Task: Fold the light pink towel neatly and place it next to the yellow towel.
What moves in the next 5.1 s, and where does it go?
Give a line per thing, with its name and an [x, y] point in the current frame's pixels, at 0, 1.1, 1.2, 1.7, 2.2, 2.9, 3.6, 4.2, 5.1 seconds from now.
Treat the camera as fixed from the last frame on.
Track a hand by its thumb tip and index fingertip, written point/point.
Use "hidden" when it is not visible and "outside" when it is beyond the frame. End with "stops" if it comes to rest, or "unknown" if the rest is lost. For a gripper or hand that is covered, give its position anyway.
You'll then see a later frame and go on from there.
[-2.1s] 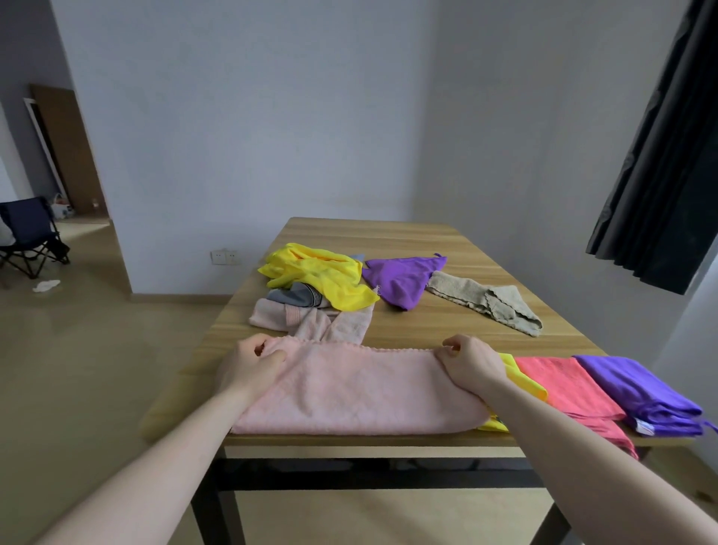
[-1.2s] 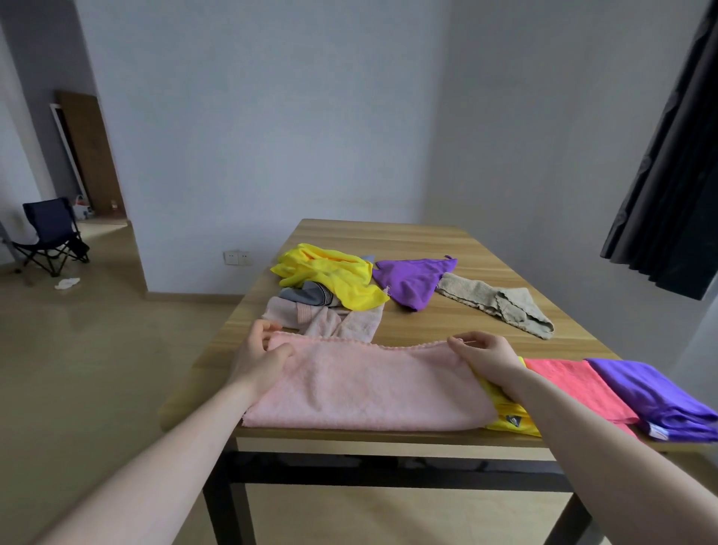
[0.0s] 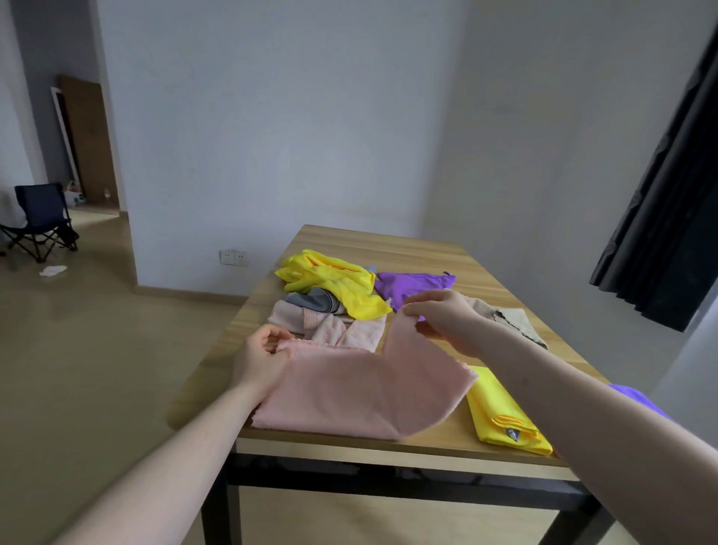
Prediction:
light pink towel: [365, 388] [321, 394] [323, 395] [328, 388] [336, 387] [320, 397] [305, 388] [311, 384] [403, 371]
left hand: [285, 349]/[290, 343] [284, 343]/[291, 340] [281, 343]/[291, 339] [299, 350]/[293, 341] [313, 352]/[297, 339] [322, 359]/[303, 347] [311, 340]/[303, 345] [303, 350]/[299, 342] [392, 330]/[385, 322]
right hand: [404, 312]/[402, 305] [308, 331]/[308, 318] [306, 336]/[310, 320] [373, 360]/[384, 349] [369, 371]/[379, 372] [328, 337]/[342, 336] [309, 370]/[322, 350] [311, 402]/[337, 382] [412, 395]/[426, 366]

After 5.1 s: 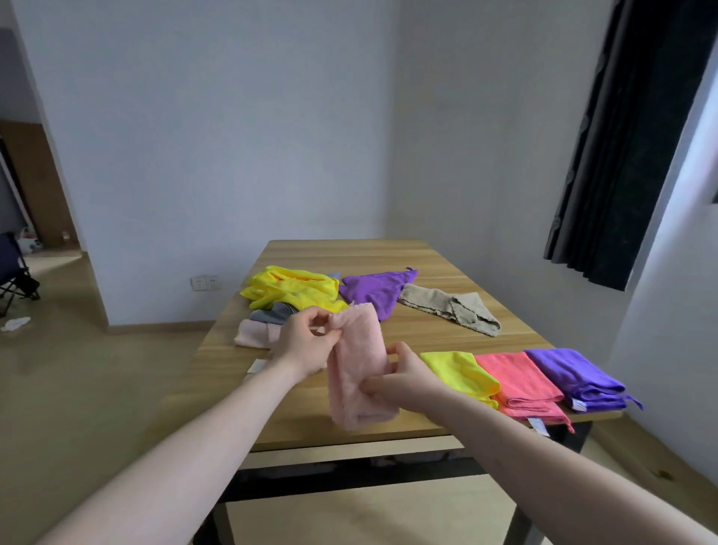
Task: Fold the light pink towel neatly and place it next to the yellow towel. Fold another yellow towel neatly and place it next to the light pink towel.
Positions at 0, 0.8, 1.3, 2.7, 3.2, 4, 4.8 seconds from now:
light pink towel: [359, 365] [407, 403] [414, 382] [420, 386] [410, 389] stops
yellow towel: [303, 290] [303, 290] [303, 290] [303, 290] [303, 290] [311, 273] [376, 221]
left hand: [344, 330]/[337, 324] [410, 367]/[410, 350] [410, 385]/[396, 357] [393, 371]/[389, 351] [321, 318]/[320, 316] [308, 251]/[310, 236] [361, 104]/[370, 77]
right hand: [367, 385]/[380, 358] [433, 373]/[446, 334] [442, 381]/[451, 355] [443, 362]/[451, 335] [389, 368]/[389, 346] [389, 372]/[389, 348] [417, 239]/[445, 216]

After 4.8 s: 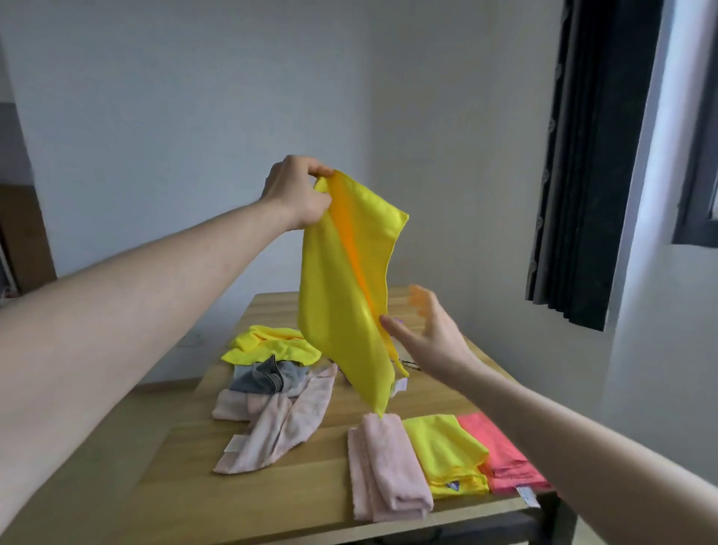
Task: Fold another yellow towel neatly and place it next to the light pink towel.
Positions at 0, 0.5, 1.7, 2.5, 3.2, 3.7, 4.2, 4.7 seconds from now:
yellow towel: [350, 287] [311, 403] [331, 428] [349, 313] [380, 533] [377, 491] [369, 474] [368, 474]
left hand: [322, 192]/[331, 167] [322, 265]/[356, 262] [220, 333]/[173, 341] [235, 233]/[242, 240] [253, 543]/outside [256, 450]/[241, 472] [263, 440]/[244, 453] [269, 442]/[259, 456]
right hand: [382, 316]/[410, 288] [388, 286]/[371, 303] [439, 296]/[434, 300] [470, 225]/[465, 229] [535, 525]/[532, 520] [485, 426]/[478, 417] [462, 405]/[456, 395] [459, 411]/[456, 405]

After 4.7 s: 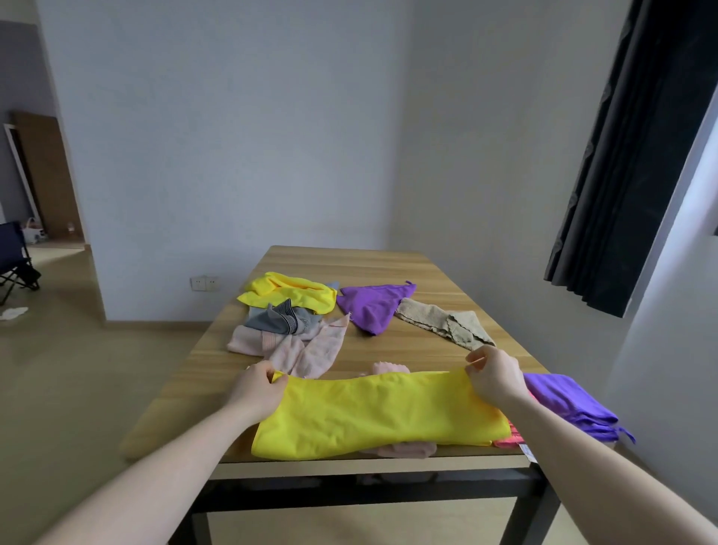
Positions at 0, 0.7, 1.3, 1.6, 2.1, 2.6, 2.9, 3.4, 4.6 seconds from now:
yellow towel: [377, 412] [376, 413] [376, 411] [375, 408] [346, 410] [319, 419] [304, 424] [316, 418] [308, 412]
left hand: [284, 374]/[274, 385] [278, 390]/[271, 393] [275, 387]/[272, 387] [269, 401]/[271, 396] [267, 398]/[284, 385] [263, 400]/[284, 380] [262, 394]/[283, 380] [277, 400]/[280, 386] [277, 406]/[280, 385]
right hand: [470, 368]/[468, 361] [467, 387]/[469, 383] [464, 367]/[470, 371] [450, 347]/[454, 351] [380, 337]/[383, 337] [319, 364]/[317, 360] [290, 388]/[290, 385] [355, 382]/[354, 364] [331, 378]/[343, 382]

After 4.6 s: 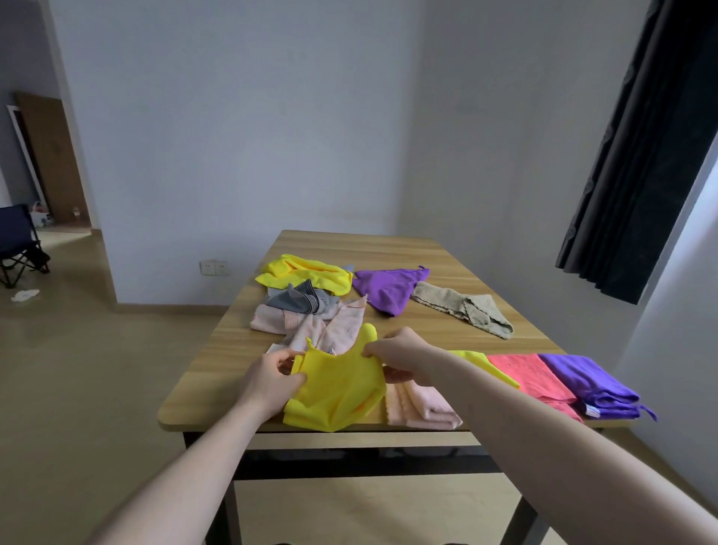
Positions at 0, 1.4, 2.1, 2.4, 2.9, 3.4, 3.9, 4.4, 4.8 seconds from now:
yellow towel: [337, 385] [313, 391] [316, 390] [321, 389] [326, 382] [357, 386] [360, 391] [356, 391] [353, 390]
left hand: [305, 379]/[308, 359] [305, 368]/[307, 361] [308, 370]/[302, 355] [314, 368]/[303, 351] [320, 360]/[314, 341] [359, 353]/[347, 326] [396, 388]/[384, 357] [389, 379]/[373, 349] [354, 336]/[347, 350]
right hand: [360, 352]/[371, 358] [302, 398]/[311, 366] [328, 404]/[326, 378] [424, 365]/[424, 343] [436, 375]/[444, 356] stops

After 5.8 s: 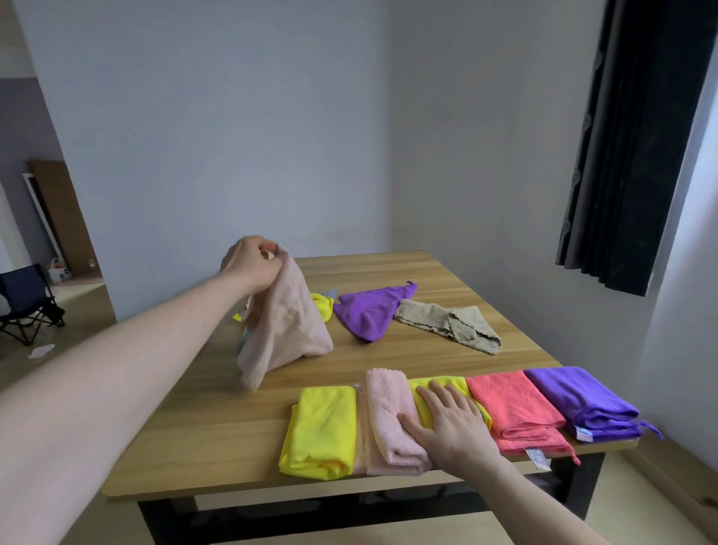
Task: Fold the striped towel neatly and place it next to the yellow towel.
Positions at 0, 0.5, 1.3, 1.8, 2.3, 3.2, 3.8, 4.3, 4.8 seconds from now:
pink and white striped towel: [280, 324] [290, 268] [305, 298] [348, 297] [324, 340] [367, 337] [404, 352] [359, 369] [295, 390]
left hand: [281, 252]/[277, 250] [268, 176]/[278, 165] [277, 102]/[313, 111] [279, 135]/[336, 123] [359, 130]/[321, 136] [278, 198]/[271, 200] [371, 135]/[370, 147] [351, 90]/[358, 107] [356, 91]/[330, 120]
right hand: [402, 410]/[419, 383] [402, 391]/[413, 368] [331, 255]/[345, 231] [354, 219]/[364, 192] [322, 188]/[362, 207] [455, 123]/[453, 166] [419, 124]/[431, 191] [399, 291]/[396, 319] [322, 316]/[329, 312]

